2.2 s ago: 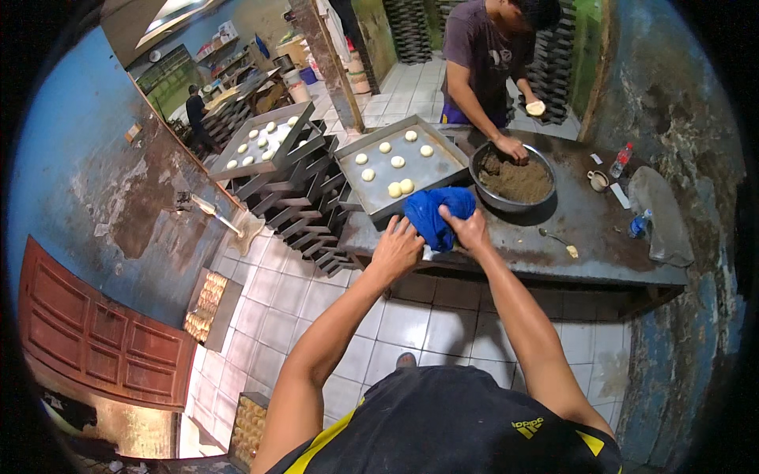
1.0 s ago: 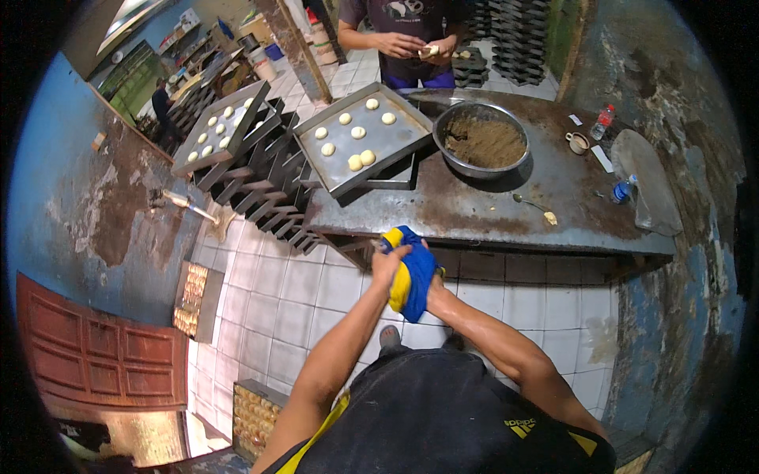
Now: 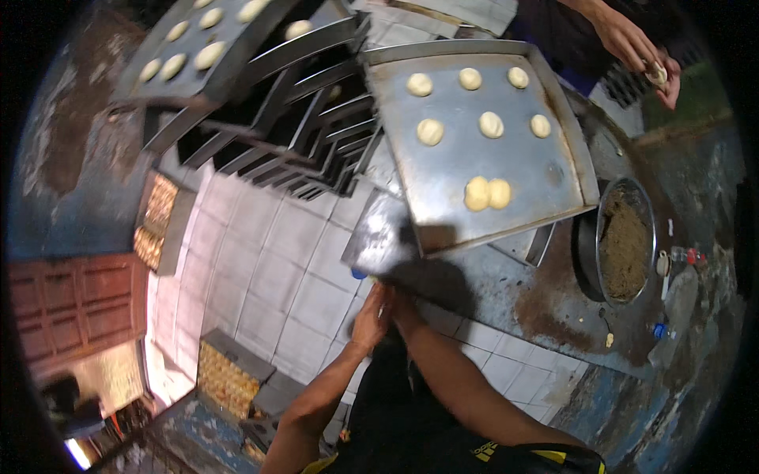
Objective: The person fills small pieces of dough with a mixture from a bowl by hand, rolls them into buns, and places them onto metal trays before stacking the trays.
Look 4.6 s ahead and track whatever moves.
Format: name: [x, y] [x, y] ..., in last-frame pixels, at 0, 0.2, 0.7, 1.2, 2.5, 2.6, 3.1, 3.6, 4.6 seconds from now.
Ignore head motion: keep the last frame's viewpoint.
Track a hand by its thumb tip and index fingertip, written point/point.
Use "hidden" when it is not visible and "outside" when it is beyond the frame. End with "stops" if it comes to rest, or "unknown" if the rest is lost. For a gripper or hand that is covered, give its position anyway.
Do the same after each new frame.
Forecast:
pale dough ball: [498, 193] [498, 193] [498, 193] [498, 193] [618, 343] [577, 336] [596, 258] [625, 248] [624, 329]
left hand: [388, 306]/[381, 285] [388, 292]/[385, 279] [385, 294]/[381, 279] [401, 295]/[408, 273] [587, 325]/[582, 308] [569, 329]/[569, 313] [594, 274]/[594, 242] [612, 257]/[611, 238] [625, 323]/[629, 300]
right hand: [379, 283]/[382, 273] [374, 291]/[379, 285] [550, 203]/[551, 198] [498, 357]/[498, 354] [610, 337]/[613, 325] [588, 337]/[589, 327] [606, 243]/[604, 236] [625, 265]/[635, 245] [634, 330]/[644, 306]

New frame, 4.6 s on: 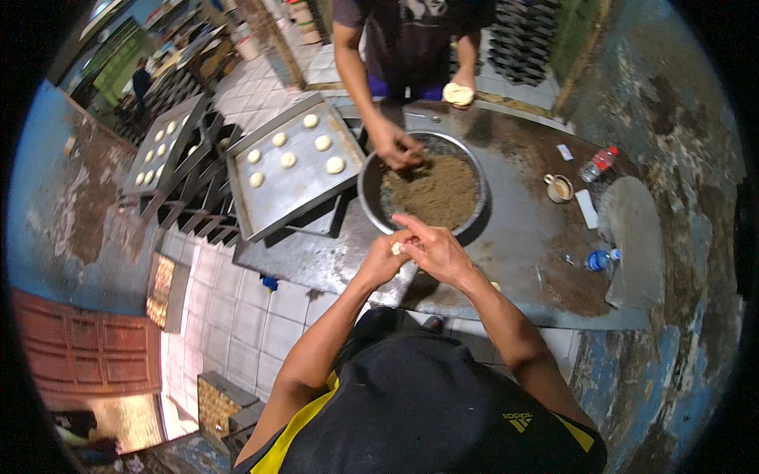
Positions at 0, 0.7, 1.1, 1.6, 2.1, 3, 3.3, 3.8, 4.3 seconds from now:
pale dough ball: [398, 248] [306, 181] [303, 185] stops
left hand: [412, 245]/[413, 224] [300, 223]/[295, 214] [325, 273]/[328, 262] [399, 235]/[402, 227] [404, 197]/[384, 181] [443, 140]/[429, 122] [379, 217]/[356, 192] [231, 252]/[225, 254] [256, 223]/[265, 233]
right hand: [407, 243]/[405, 216] [302, 190]/[307, 177] [305, 206]/[296, 192] [356, 244]/[355, 240] [447, 119]/[466, 92] [480, 108]/[487, 92] [448, 127]/[455, 117] [374, 186]/[375, 174] [465, 184]/[466, 180]

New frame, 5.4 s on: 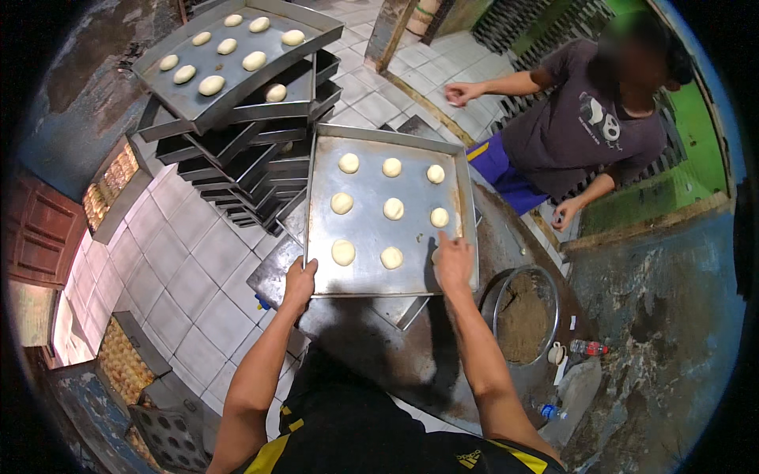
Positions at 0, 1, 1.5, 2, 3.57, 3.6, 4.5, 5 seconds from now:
square metal baking tray with buns: [391, 213] [229, 69] [216, 38] stops
pale dough ball: [391, 257] [229, 108] [188, 63] [188, 63] hidden hidden hidden hidden
pale dough ball: hidden [369, 272] [369, 272] [368, 280] [499, 321] [501, 321] [477, 339] [509, 366]
left hand: [312, 260]/[309, 258] [92, 163]/[109, 148] [185, 237]/[192, 231] [305, 280]/[308, 272] [488, 337]/[495, 319] [489, 335]/[496, 317] [466, 347]/[470, 328] [494, 370]/[504, 350]
right hand: [445, 252]/[441, 236] [380, 149]/[365, 141] [370, 97]/[358, 113] [371, 284]/[373, 290] [500, 326]/[502, 320] [502, 325]/[502, 319] [506, 317]/[508, 311] [508, 361]/[514, 347]

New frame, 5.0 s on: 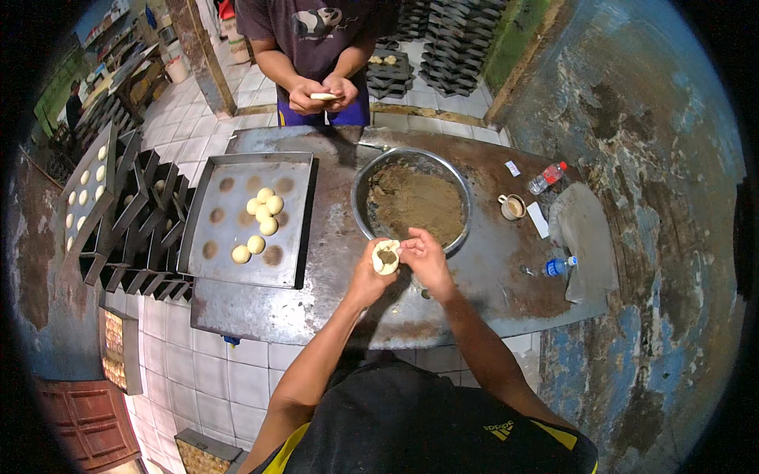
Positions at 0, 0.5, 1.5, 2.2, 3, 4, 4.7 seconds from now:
pale dough ball: [385, 256] [392, 303] [276, 304] [235, 274] [206, 250] stops
pale dough ball: [241, 254] [241, 254] [241, 254] [241, 254] [289, 300] [356, 245] [386, 254]
left hand: [397, 270]/[388, 244] [415, 296]/[414, 281] [248, 300]/[265, 279] [190, 337]/[190, 332] [272, 288]/[287, 289] [373, 256]/[361, 230] [400, 267]/[389, 242]
right hand: [400, 251]/[402, 234] [413, 301]/[426, 278] [271, 313]/[270, 300] [212, 256]/[209, 242] [282, 307]/[282, 288] [408, 225]/[406, 216] [406, 254]/[417, 233]

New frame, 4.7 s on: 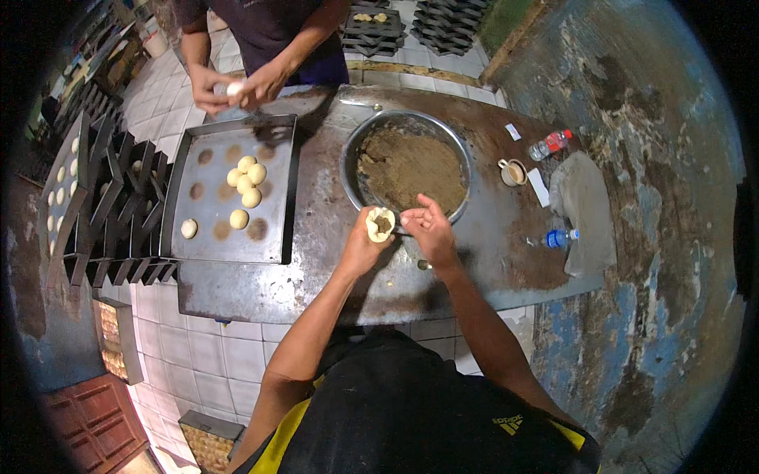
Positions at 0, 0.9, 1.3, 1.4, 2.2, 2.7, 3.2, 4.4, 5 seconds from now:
pale dough ball: [379, 224] [346, 321] [301, 305] [277, 293] [217, 232] stops
pale dough ball: [250, 198] [250, 198] [250, 198] [250, 198] [257, 240] [263, 270] [374, 304] [375, 198] [406, 273]
left hand: [394, 238]/[382, 211] [361, 309]/[363, 300] [282, 285]/[301, 270] [258, 278]/[273, 266] [201, 307]/[201, 301] [246, 268]/[258, 263] [351, 284]/[360, 282] [380, 202]/[369, 187] [421, 265]/[414, 251]
right hand: [401, 224]/[412, 200] [370, 317]/[366, 295] [298, 287]/[288, 289] [270, 282]/[264, 289] [224, 196]/[231, 188] [260, 273]/[265, 264] [381, 299]/[376, 290] [392, 206]/[385, 185] [421, 272]/[436, 249]

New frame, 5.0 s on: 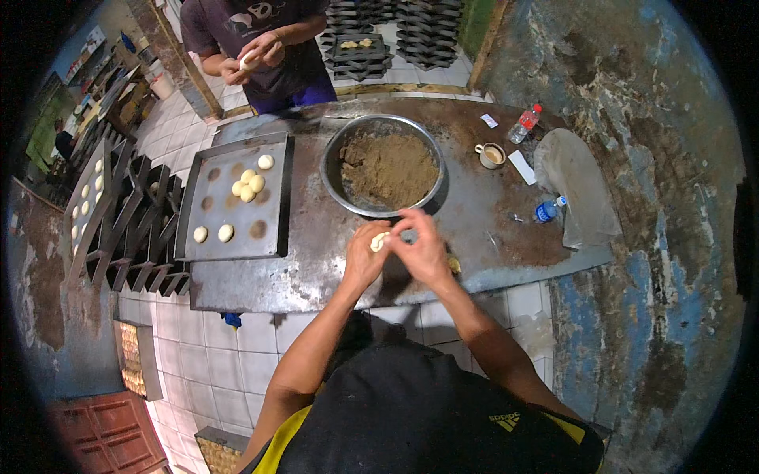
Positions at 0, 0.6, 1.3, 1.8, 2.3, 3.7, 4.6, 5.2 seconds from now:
pale dough ball: [379, 242] [320, 282] [271, 246] [251, 231] stops
pale dough ball: [256, 182] [256, 182] [256, 182] [256, 182] [297, 247] [333, 199] [373, 248] [309, 288]
left hand: [392, 233]/[388, 224] [305, 259]/[326, 251] [219, 285]/[217, 278] [216, 281]/[215, 274] [275, 241]/[284, 238] [342, 197]/[331, 182] [382, 240]/[384, 231] [323, 285]/[312, 259]
right hand: [392, 239]/[403, 215] [324, 284]/[328, 255] [260, 238]/[257, 219] [269, 180]/[273, 180] [287, 241]/[287, 229] [372, 178]/[371, 170] [392, 242]/[405, 212] [314, 284]/[301, 266]

